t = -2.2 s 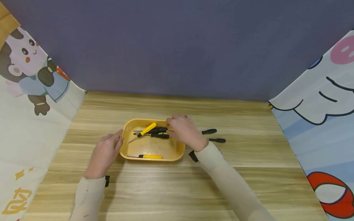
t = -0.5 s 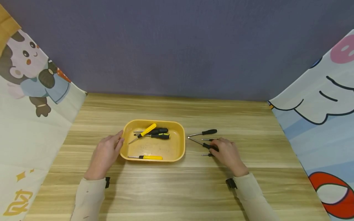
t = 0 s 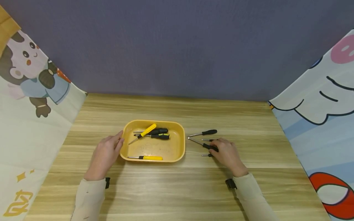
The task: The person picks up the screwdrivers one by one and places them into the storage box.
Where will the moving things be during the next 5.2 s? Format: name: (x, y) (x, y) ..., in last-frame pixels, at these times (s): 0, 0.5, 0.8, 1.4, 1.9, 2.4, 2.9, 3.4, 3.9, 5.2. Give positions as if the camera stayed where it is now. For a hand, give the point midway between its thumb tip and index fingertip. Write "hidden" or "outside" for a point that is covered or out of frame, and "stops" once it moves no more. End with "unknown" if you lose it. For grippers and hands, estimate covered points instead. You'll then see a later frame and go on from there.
long black-handled screwdriver: (204, 145) (204, 145) (204, 142) (195, 130) (166, 124) (149, 129) (148, 134) (148, 153) stops
right hand: (212, 149) (212, 149) (213, 146) (203, 134) (174, 126) (155, 129) (155, 135) (155, 133) (166, 132) (210, 132)

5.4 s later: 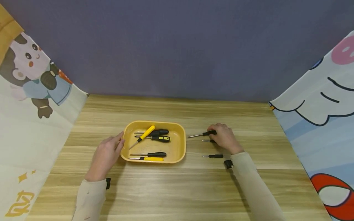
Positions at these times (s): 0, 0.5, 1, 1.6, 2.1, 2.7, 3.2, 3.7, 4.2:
long black-handled screwdriver: (204, 134) (203, 134) (202, 130) (191, 120) (162, 119) (150, 128) (149, 135) (147, 151) (147, 151)
right hand: (210, 134) (209, 134) (209, 131) (197, 122) (169, 120) (155, 128) (155, 135) (157, 132) (171, 131)

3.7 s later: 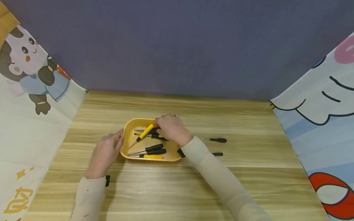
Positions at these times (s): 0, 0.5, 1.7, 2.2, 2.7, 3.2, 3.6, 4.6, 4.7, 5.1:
medium black screwdriver: (215, 139) (215, 139) (215, 139) (215, 140) (215, 140) (215, 140) (212, 133) (163, 123) (158, 124) (148, 128)
right hand: (157, 129) (171, 129) (210, 136) (219, 139) (220, 141) (220, 140) (214, 134) (167, 124) (163, 124) (152, 129)

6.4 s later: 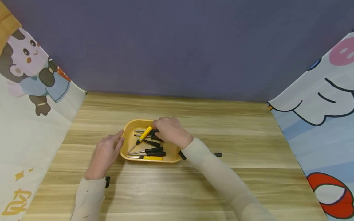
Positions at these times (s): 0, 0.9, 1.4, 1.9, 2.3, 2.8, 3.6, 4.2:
small black screwdriver: (216, 155) (216, 155) (216, 155) (212, 155) (213, 155) (213, 155) (200, 141) (166, 128)
right hand: (156, 134) (193, 136) (209, 147) (213, 156) (213, 157) (213, 157) (200, 141) (168, 129)

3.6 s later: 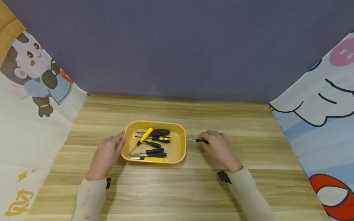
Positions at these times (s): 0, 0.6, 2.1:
small black screwdriver: (199, 141) (165, 128) hidden
right hand: (200, 142) (169, 130) (151, 138)

